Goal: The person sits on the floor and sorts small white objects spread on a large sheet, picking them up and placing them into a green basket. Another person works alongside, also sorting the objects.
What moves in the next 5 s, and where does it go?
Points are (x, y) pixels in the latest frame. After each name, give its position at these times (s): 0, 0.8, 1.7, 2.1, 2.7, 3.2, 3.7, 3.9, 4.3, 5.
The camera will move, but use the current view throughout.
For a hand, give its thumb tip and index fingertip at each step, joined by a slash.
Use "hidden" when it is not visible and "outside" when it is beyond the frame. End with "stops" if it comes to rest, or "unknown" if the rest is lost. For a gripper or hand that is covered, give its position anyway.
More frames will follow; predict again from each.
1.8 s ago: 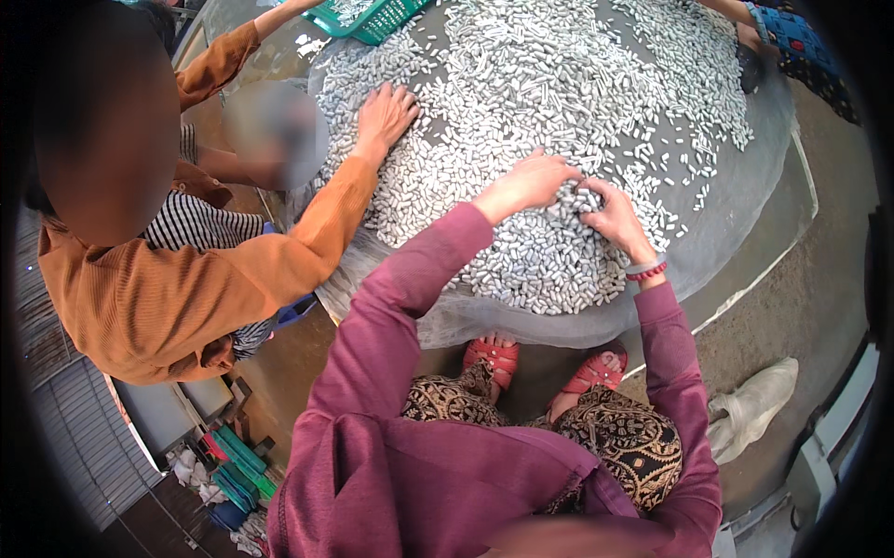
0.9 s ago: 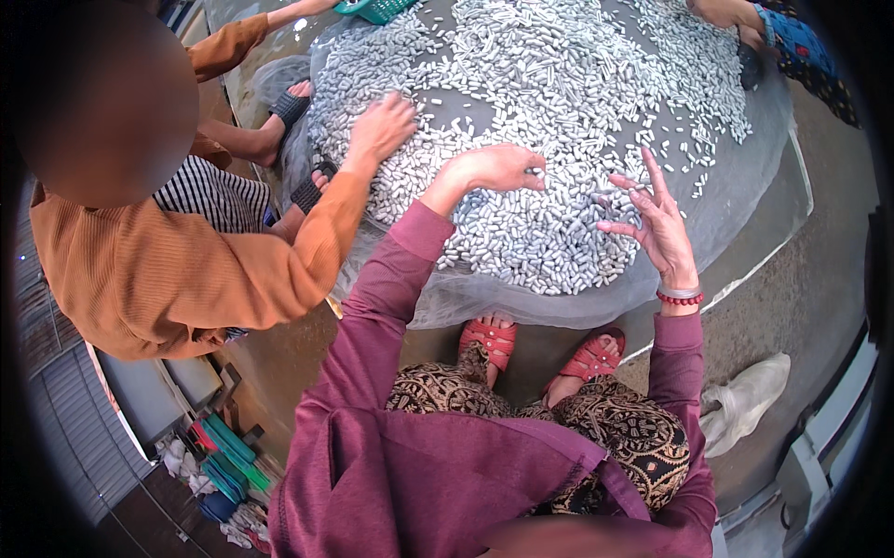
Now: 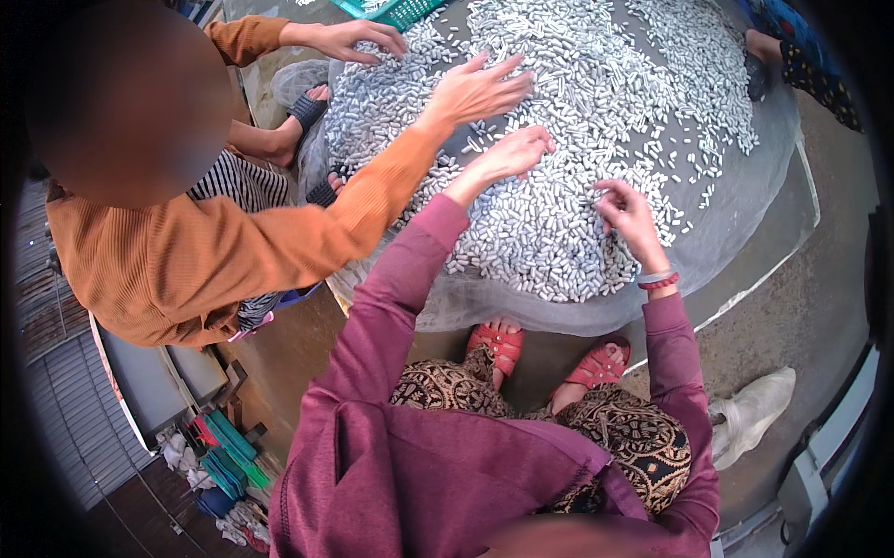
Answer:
bunch of small white sticks: hidden (569, 149) (528, 150) (511, 151) hidden hidden (571, 157) hidden hidden hidden
bunch of small white sticks: hidden (683, 199) (670, 192) (698, 225) (680, 214) (654, 240) (669, 239) (692, 245) hidden hidden
left hand: (548, 147)/(546, 144) (566, 160)/(584, 164) (526, 178)/(516, 165) (520, 153)/(522, 156) (562, 182)/(554, 176) (625, 205)/(624, 200) (593, 157)/(599, 163) (604, 185)/(613, 185) (570, 180)/(566, 180) (600, 155)/(593, 145)
right hand: (602, 208)/(599, 191) (693, 196)/(678, 190) (685, 187)/(675, 185) (701, 201)/(690, 198) (681, 198)/(676, 205) (653, 240)/(653, 228) (678, 234)/(673, 234) (697, 219)/(685, 227) (635, 209)/(638, 203) (640, 168)/(645, 166)

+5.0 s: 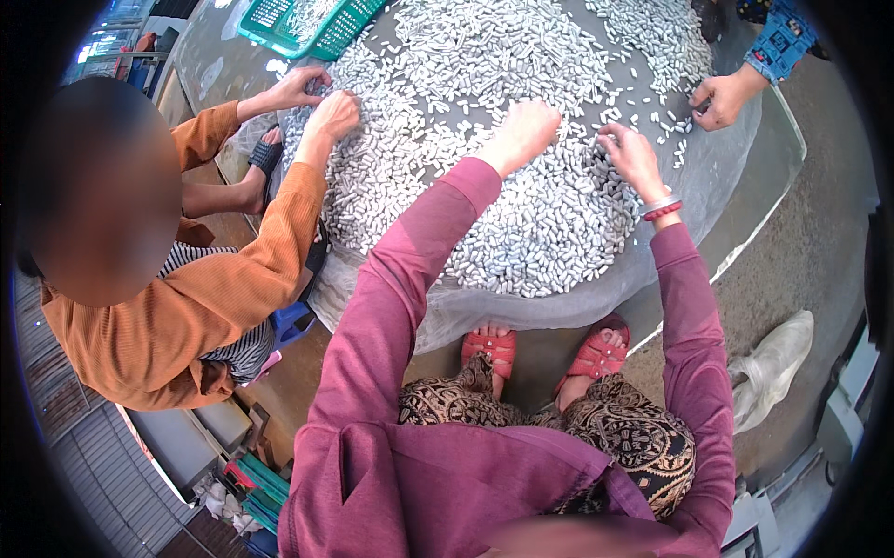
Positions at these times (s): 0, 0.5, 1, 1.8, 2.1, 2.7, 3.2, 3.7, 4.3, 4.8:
bunch of small white sticks: hidden hidden hidden (497, 128) (487, 131) (467, 137) (449, 142) (576, 150) outside hidden
bunch of small white sticks: hidden hidden hidden (681, 194) (640, 163) (595, 155) (555, 149) hidden hidden hidden
left hand: (555, 137)/(546, 128) (536, 130)/(530, 140) (577, 146)/(566, 140) (525, 113)/(528, 121) (538, 120)/(542, 113) (515, 135)/(507, 124) (454, 117)/(458, 125) (525, 110)/(560, 127) outside (499, 117)/(494, 58)
right hand: (600, 141)/(606, 138) (611, 179)/(617, 175) (610, 195)/(610, 186) (688, 167)/(679, 192) (630, 123)/(620, 133) (574, 107)/(581, 94) (548, 121)/(544, 130) (618, 125)/(591, 130) (646, 112)/(636, 81) (587, 119)/(590, 49)

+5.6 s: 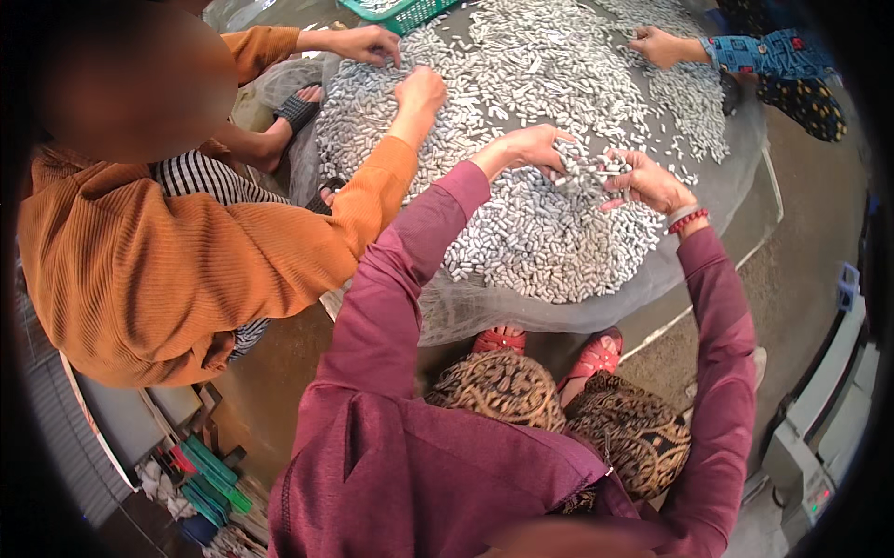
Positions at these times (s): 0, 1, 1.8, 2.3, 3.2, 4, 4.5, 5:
bunch of small white sticks: hidden hidden hidden hidden hidden (562, 123) (573, 156) (581, 184)
left hand: (564, 169)/(579, 154) (538, 148)/(549, 121) (547, 157)/(539, 152) (545, 166)/(535, 168) (551, 201)/(548, 188) (565, 101)/(570, 117) (567, 164)/(553, 162) (599, 198)/(593, 194)
right hand: (608, 182)/(599, 162) (580, 147)/(577, 146) (584, 164)/(584, 160) (641, 134)/(621, 136) (581, 185)/(582, 182) (577, 168)/(575, 163) (606, 189)/(608, 188) (590, 192)/(599, 183)

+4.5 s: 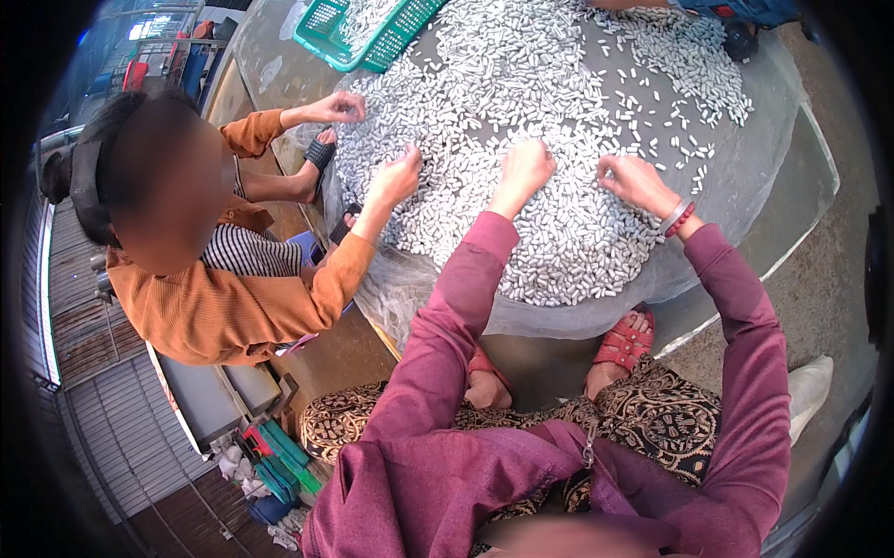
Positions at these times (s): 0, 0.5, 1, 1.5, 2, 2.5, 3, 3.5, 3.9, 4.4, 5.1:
bunch of small white sticks: (529, 155) (553, 181) (536, 186) (529, 173) (522, 162) (535, 151) (546, 142) (556, 134) hidden hidden hidden
bunch of small white sticks: hidden hidden hidden hidden (631, 130) (639, 138) (647, 146) (638, 159) (677, 143) (672, 144) (653, 161)
left hand: (555, 160)/(543, 160) (573, 194)/(572, 190) (543, 175)/(548, 182) (556, 135)/(549, 131) (526, 144)/(533, 157) (564, 137)/(570, 133) (586, 150)/(571, 147) (569, 136)/(554, 138) (589, 147)/(588, 142) (589, 142)/(589, 142) (634, 165)/(645, 154)
right hand: (601, 180)/(605, 178) (589, 185)/(599, 174) (605, 145)/(620, 163) (623, 194)/(629, 189) (609, 117)/(620, 132) (590, 159)/(589, 153) (634, 133)/(636, 137) (638, 149)/(628, 151) (672, 110)/(664, 124) (670, 126)/(655, 122) (642, 135)/(620, 140)

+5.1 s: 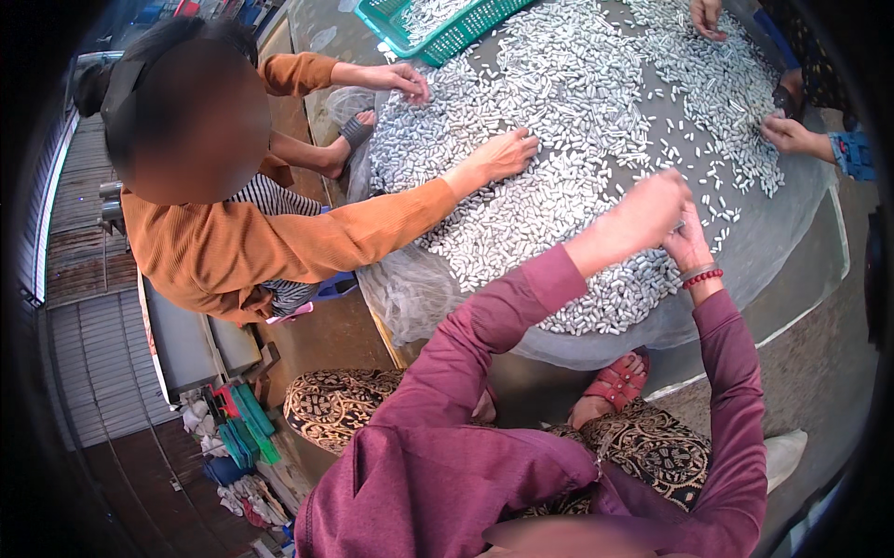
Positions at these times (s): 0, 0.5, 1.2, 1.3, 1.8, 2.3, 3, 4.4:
bunch of small white sticks: (677, 211) (659, 223) (640, 226) (622, 237) (633, 242) (671, 209) (608, 216) hidden
left hand: (661, 212)/(672, 204) (578, 204)/(579, 192) (577, 216)/(585, 194) (603, 233)/(615, 200) (639, 219)/(646, 193) (582, 175)/(575, 172) (592, 183)/(623, 183) (616, 193)/(608, 141)
right hand: (672, 184)/(651, 184) (663, 191)/(646, 196) (641, 202)/(616, 204) (632, 208)/(606, 213) (644, 207)/(618, 205) (677, 177)/(651, 174) (616, 209)/(599, 181) (617, 176)/(616, 141)

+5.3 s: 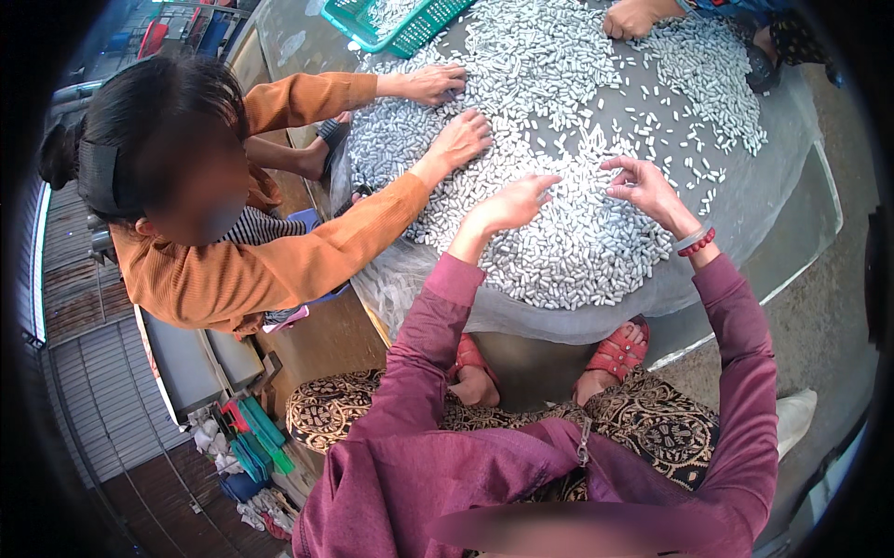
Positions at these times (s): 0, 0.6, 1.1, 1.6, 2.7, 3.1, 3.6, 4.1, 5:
bunch of small white sticks: hidden hidden (516, 194) hidden (530, 153) (538, 157) (548, 161) hidden hidden
left hand: (552, 199)/(554, 184) (548, 206)/(535, 192) (512, 194)/(525, 183) (555, 215)/(551, 210) (530, 136)/(546, 134) (581, 163)/(568, 156) (554, 138)/(572, 147) (573, 154)/(567, 156) (629, 156)/(626, 157)
right hand: (612, 193)/(604, 171) (604, 194)/(605, 165) (592, 217)/(591, 197) (640, 183)/(635, 172) (603, 213)/(613, 210) (614, 179)/(624, 170) (639, 169)/(633, 174) (599, 221)/(609, 213) (637, 201)/(643, 192)

